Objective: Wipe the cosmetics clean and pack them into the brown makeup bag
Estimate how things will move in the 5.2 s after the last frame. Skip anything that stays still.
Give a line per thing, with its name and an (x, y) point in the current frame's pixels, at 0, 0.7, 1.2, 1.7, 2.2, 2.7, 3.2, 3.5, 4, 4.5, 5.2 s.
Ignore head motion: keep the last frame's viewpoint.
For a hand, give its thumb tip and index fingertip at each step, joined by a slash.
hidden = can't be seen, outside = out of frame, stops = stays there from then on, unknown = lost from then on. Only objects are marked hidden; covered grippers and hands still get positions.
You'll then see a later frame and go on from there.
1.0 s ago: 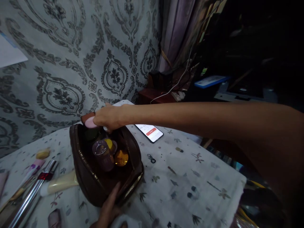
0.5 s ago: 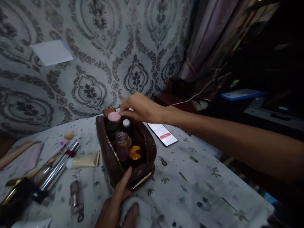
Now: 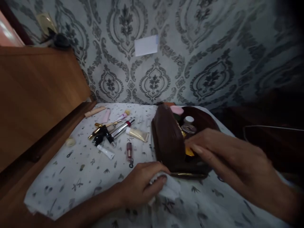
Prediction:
white wet wipe: (167, 187) (109, 162) (104, 132) (101, 115) (107, 153) (107, 155) (107, 157) (113, 165) (116, 160) (108, 169) (111, 159)
foundation bottle with black cap: (103, 131) (103, 131) (104, 125) (106, 118) (120, 148) (131, 166) (122, 161) (128, 160) (124, 170) (121, 181) (125, 164)
left hand: (165, 178)/(172, 178) (106, 154)/(111, 151) (112, 128)/(111, 124) (109, 115)/(106, 114) (115, 144)/(116, 138) (127, 159)/(127, 152) (114, 144)/(116, 150) (121, 151)/(124, 153) (120, 158)/(122, 145) (116, 149)/(120, 161) (117, 155)/(118, 152)
right hand: (185, 153)/(172, 152) (112, 161)/(112, 168) (117, 164)/(119, 170) (118, 163)/(121, 170) (122, 155)/(118, 154) (122, 164)/(125, 164) (123, 165)/(127, 161) (126, 163)/(132, 156) (122, 167)/(121, 159) (118, 172)/(116, 183) (120, 171)/(125, 162)

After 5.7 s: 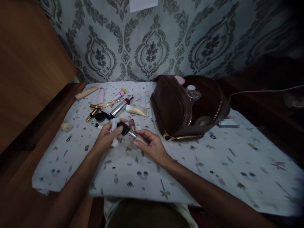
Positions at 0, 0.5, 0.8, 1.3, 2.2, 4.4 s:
white wet wipe: (114, 134) (125, 137) (129, 128) (128, 137) (136, 134) hidden
foundation bottle with black cap: (133, 134) (138, 138) (138, 136) (132, 147) (142, 130) (279, 136)
left hand: (124, 126)/(126, 121) (135, 136)/(135, 128) (125, 131)/(131, 118) (131, 131)/(133, 131) (140, 139)/(136, 122) unknown
right hand: (133, 142)/(133, 134) (132, 143)/(133, 128) (135, 141)/(136, 133) (128, 153)/(129, 143) (142, 129)/(141, 129) (281, 148)/(285, 121)

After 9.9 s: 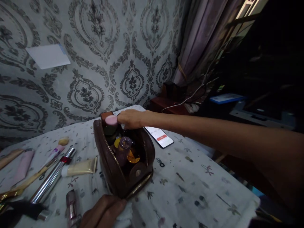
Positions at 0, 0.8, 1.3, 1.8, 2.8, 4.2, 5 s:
right hand: (126, 127)/(121, 125) (126, 128)/(123, 128) (128, 125)/(120, 125) (116, 117)/(122, 121) outside outside outside/(62, 224)

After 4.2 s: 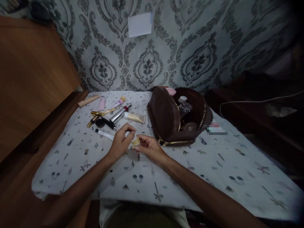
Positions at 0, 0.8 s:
small cream-colored jar: (136, 142) (138, 135)
right hand: (134, 147)/(133, 139) (141, 137)/(138, 132)

